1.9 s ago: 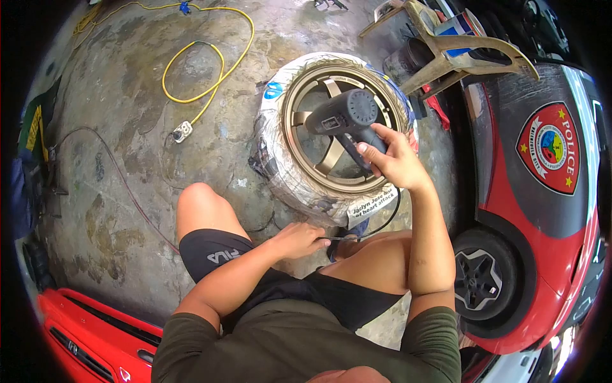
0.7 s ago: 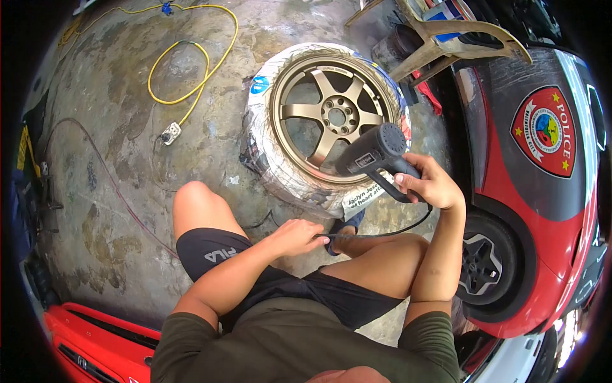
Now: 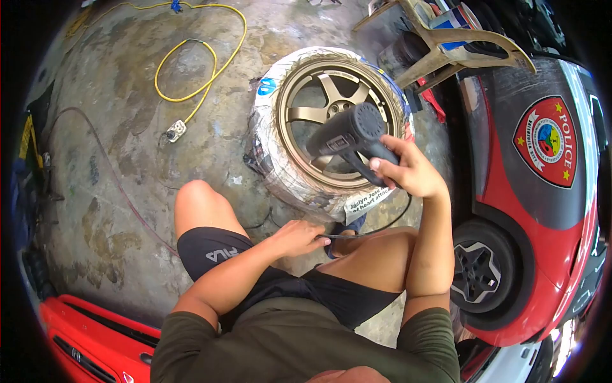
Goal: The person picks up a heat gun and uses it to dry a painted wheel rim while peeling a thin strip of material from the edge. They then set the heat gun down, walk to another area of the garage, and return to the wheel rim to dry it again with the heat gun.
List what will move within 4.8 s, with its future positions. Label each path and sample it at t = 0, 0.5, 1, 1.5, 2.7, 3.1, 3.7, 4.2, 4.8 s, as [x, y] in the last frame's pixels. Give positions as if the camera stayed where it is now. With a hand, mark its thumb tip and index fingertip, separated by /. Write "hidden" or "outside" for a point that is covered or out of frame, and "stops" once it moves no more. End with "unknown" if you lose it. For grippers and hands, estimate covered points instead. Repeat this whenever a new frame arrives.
black heat gun: [350, 136] [323, 122] [320, 63] [377, 57] [435, 136] [389, 176] [331, 104] [333, 78] [338, 67]
left hand: [327, 242]/[313, 238] [324, 235]/[312, 231] [330, 237]/[317, 234] [327, 233]/[316, 227] [335, 246]/[326, 239] [332, 251]/[323, 245] [325, 237]/[313, 236] [326, 235]/[315, 234] [335, 235]/[325, 235]
right hand: [371, 164]/[369, 154] [346, 146]/[343, 134] [326, 91]/[336, 75] [372, 74]/[377, 75] [435, 149]/[434, 154] [409, 195]/[408, 192] [348, 136]/[348, 127] [337, 109]/[346, 96] [346, 88]/[350, 94]

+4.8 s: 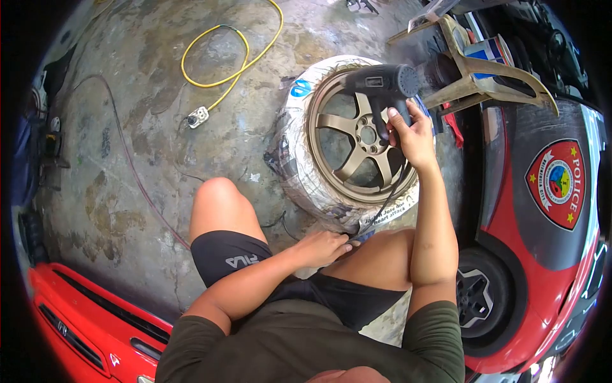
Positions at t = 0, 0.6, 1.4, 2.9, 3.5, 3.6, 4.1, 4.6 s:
black heat gun: [383, 86] [429, 99] [417, 107] [395, 136] [429, 136] [403, 153] [395, 126] [411, 176]
left hand: [350, 248]/[339, 246] [350, 248]/[339, 245] [346, 247]/[335, 241] [340, 249]/[329, 245] [339, 250]/[330, 245] stops
right hand: [388, 108]/[390, 114] [425, 114]/[425, 118] [421, 130]/[425, 124] [405, 163]/[406, 147] [432, 160]/[429, 165] [421, 178]/[415, 170] [406, 164]/[403, 150] [426, 206]/[423, 197]

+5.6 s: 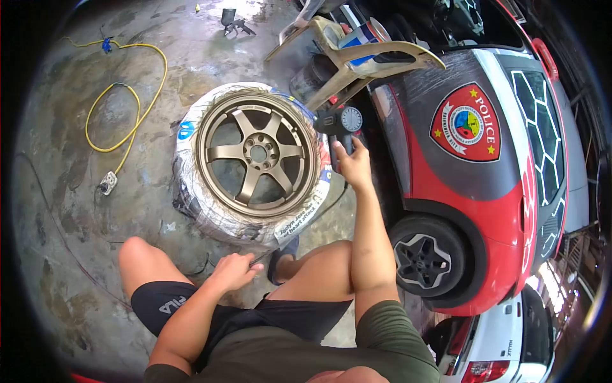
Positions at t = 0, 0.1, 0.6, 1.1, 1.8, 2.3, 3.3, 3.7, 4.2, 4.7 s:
black heat gun: [339, 124] [329, 113] [265, 138] [261, 123] [268, 116] [289, 119] [279, 113] [315, 121] [322, 136] [305, 163]
left hand: [263, 267]/[250, 265] [259, 267]/[247, 264] [258, 266]/[250, 266] [256, 262]/[248, 264] [260, 260]/[254, 258] [258, 255]/[249, 257] [254, 254]/[245, 255] [258, 257]/[250, 258] [261, 258]/[254, 256] [263, 269]/[256, 262]
right hand: [335, 145]/[345, 140] [323, 132]/[329, 132] [279, 168]/[280, 151] [264, 150]/[274, 133] [270, 139]/[277, 131] [294, 148]/[305, 132] [278, 135]/[284, 128] [313, 142]/[321, 136] [326, 161]/[329, 151] [319, 187]/[319, 176]

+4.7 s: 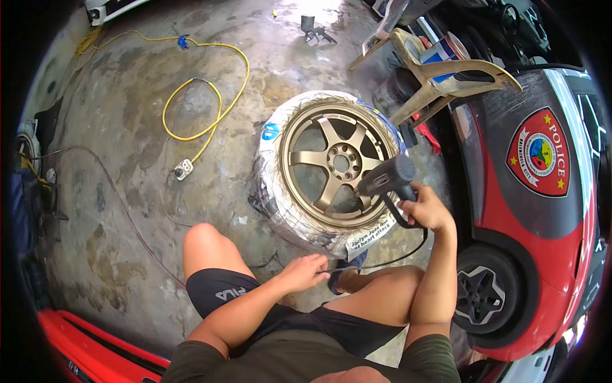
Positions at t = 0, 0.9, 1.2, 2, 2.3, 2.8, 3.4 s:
black heat gun: [388, 180] [343, 133] [369, 125] [397, 140] [396, 171] [376, 187] [341, 140]
right hand: [399, 206]/[400, 195] [346, 159]/[351, 146] [365, 147]/[373, 137] [394, 159]/[403, 156] [400, 191]/[405, 188] [388, 209]/[389, 203] [346, 171]/[351, 158]

